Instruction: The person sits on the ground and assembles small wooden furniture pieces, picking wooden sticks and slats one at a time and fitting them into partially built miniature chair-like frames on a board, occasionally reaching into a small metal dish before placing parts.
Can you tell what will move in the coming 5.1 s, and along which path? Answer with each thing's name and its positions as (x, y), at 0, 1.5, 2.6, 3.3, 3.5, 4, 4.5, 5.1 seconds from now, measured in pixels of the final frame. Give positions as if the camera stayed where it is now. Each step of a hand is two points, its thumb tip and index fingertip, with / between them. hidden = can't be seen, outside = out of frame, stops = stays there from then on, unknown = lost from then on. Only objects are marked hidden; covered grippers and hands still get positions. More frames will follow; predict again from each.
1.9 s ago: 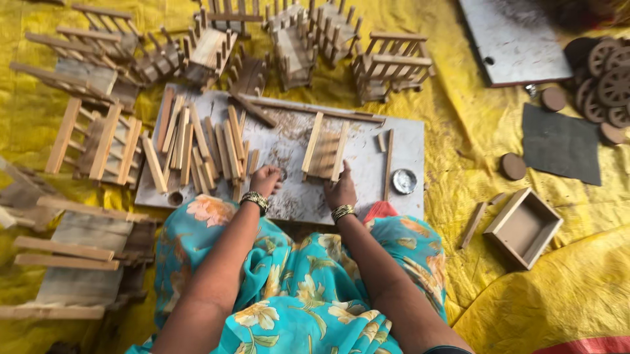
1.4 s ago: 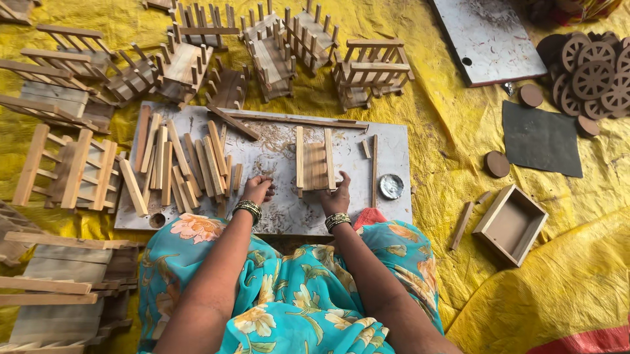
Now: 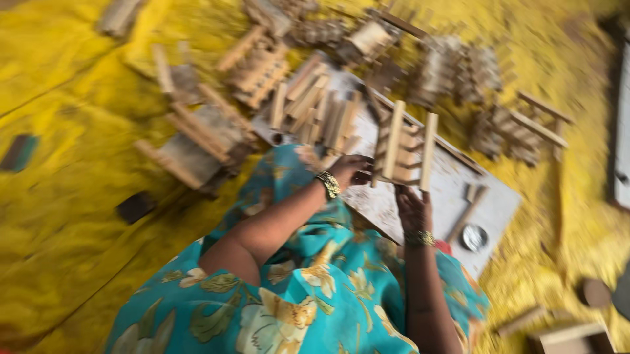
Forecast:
wooden frame with two top rails: (404, 149) (184, 56) (261, 52) (260, 53) (258, 54) stops
left hand: (372, 159)/(377, 159) (185, 96)/(182, 93) (266, 68)/(262, 65) (257, 76)/(259, 71) (254, 78)/(257, 72) (251, 79)/(237, 71) (207, 38)/(223, 29) (222, 52)/(231, 52)
right hand: (412, 186)/(419, 176) (464, 187)/(478, 170) (455, 241)/(471, 223) (455, 240)/(468, 222) (455, 240)/(467, 221) (457, 240)/(468, 221) (450, 240)/(458, 222) (450, 243)/(457, 226)

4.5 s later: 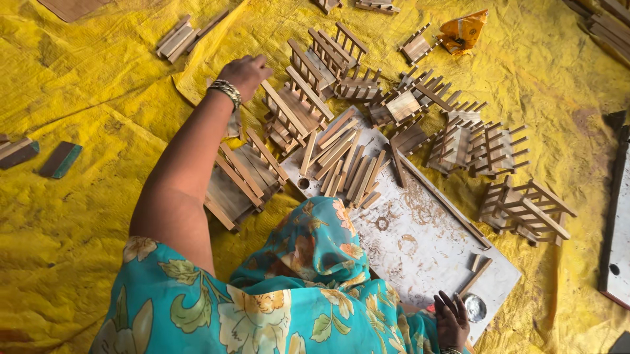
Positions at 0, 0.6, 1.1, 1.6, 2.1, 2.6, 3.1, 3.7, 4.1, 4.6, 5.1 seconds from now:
wooden base with upright pegs: (453, 146) (453, 146) (453, 146) (453, 146) (453, 146) (453, 146) (453, 146) (453, 146) (453, 146) (453, 146) (436, 140)
left hand: (254, 80)/(269, 74) (264, 92)/(271, 92) (263, 92)/(266, 94) (260, 92)/(267, 92) (246, 72)/(243, 69) (274, 108)/(275, 100) (367, 200)/(368, 198) (361, 198)/(364, 191) (357, 196)/(358, 194) (439, 158)/(438, 162) (422, 146)/(418, 153)
right hand: (446, 301)/(456, 284) (446, 304)/(454, 288) (445, 305)/(453, 289) (445, 306)/(453, 290) (448, 305)/(456, 289) (453, 303)/(459, 286) (446, 298)/(450, 282) (441, 287)/(446, 271) (426, 244)/(431, 232) (395, 243)/(398, 232) (377, 249)/(379, 240)

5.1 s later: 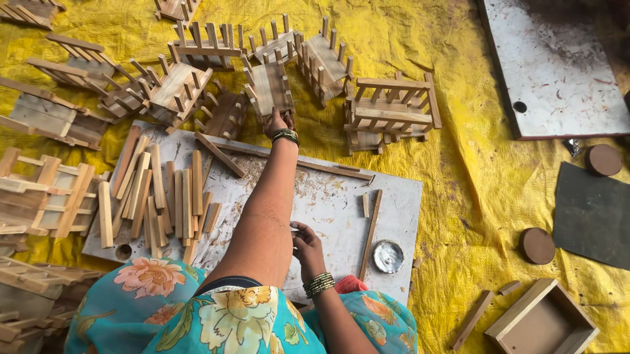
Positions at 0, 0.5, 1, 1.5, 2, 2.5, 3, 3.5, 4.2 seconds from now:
wooden base with upright pegs: (269, 88) (268, 86) (295, 205) (327, 214) (330, 219) (331, 231) stops
left hand: (270, 100)/(275, 109) (268, 100)/(268, 101) (287, 212)/(285, 208) (324, 218)/(319, 215) (342, 227)/(344, 228) (309, 232)/(313, 229) (215, 195)/(205, 196) (195, 180)/(196, 182) (215, 211)/(199, 194)
right hand: (292, 237)/(291, 225) (294, 227)/(294, 215) (364, 221)/(377, 207) (375, 224)/(388, 210) (376, 212)/(383, 197) (382, 214)/(388, 201) (390, 219)/(395, 206) (385, 219)/(390, 206) (386, 221)/(391, 208)

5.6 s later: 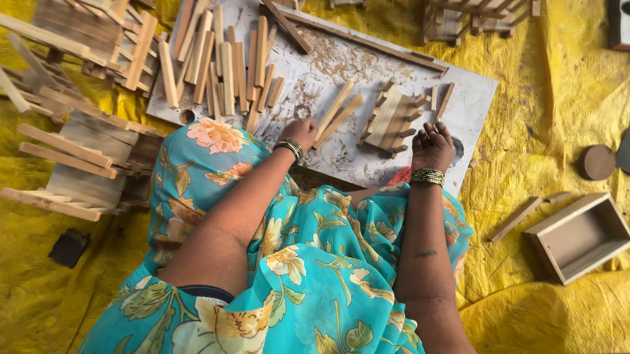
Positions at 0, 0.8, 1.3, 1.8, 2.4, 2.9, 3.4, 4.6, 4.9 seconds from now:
pair of wooden sticks: (336, 114) (336, 118) (340, 118) (325, 104) (307, 103) stops
left hand: (317, 127)/(312, 124) (319, 139)/(321, 124) (330, 145)/(320, 121) (314, 131)/(307, 112) (284, 103)/(279, 97) (315, 108)/(311, 108) (315, 115)/(311, 115) (354, 118)/(360, 112) (364, 131)/(366, 123)
right hand: (433, 132)/(440, 121) (430, 137)/(435, 126) (429, 136)/(435, 125) (430, 134)/(437, 123) (471, 170)/(477, 151) (441, 171)/(453, 159) (437, 166)/(453, 162) (429, 149)/(454, 119) (417, 147)/(439, 125)

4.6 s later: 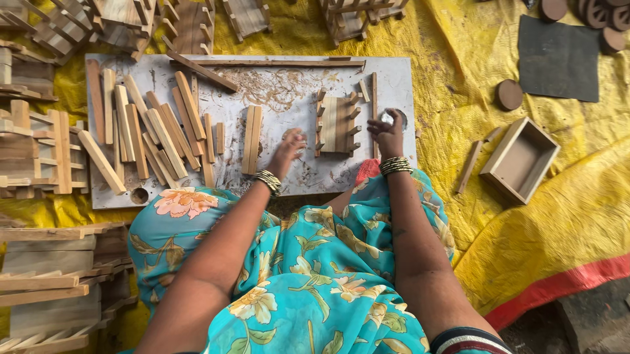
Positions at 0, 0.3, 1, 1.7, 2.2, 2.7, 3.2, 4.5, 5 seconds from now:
left hand: (300, 132)/(302, 123) (313, 140)/(311, 131) (273, 123)/(282, 121) (280, 126)/(289, 126) (281, 125)/(290, 125) (284, 124)/(292, 124) (288, 125)/(296, 124) (281, 130)/(292, 132) (280, 129)/(291, 131)
right hand: (375, 134)/(384, 100) (364, 136)/(374, 110) (349, 117)/(326, 108) (348, 122)/(326, 114) (347, 128)/(330, 107) (349, 129)/(326, 112) (352, 120)/(335, 113) (389, 139)/(394, 129) (391, 135)/(394, 125)

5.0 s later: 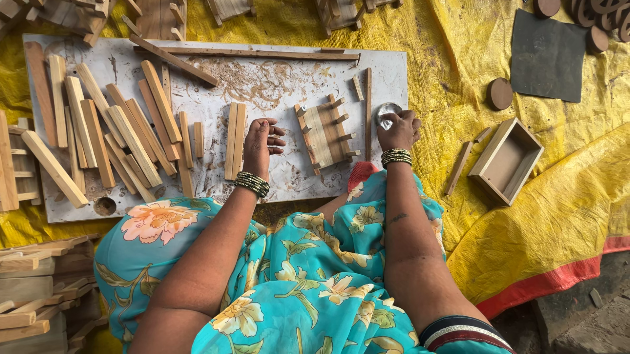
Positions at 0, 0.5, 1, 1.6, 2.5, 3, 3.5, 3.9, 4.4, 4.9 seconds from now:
left hand: (263, 123)/(274, 124) (264, 121)/(274, 122) (264, 119)/(273, 120) (267, 119)/(278, 119) (269, 118)/(279, 118) (269, 117)/(279, 117) (265, 109)/(274, 110) (225, 109)/(233, 106) (133, 159)/(152, 148) (131, 157)/(154, 144)
right hand: (379, 128)/(381, 118) (403, 124)/(406, 105) (361, 126)/(343, 114) (340, 131)/(316, 124) (349, 131)/(324, 124) (351, 145)/(326, 139) (341, 143)/(319, 139) (332, 138)/(317, 119) (325, 129)/(304, 118) (335, 128)/(310, 114)

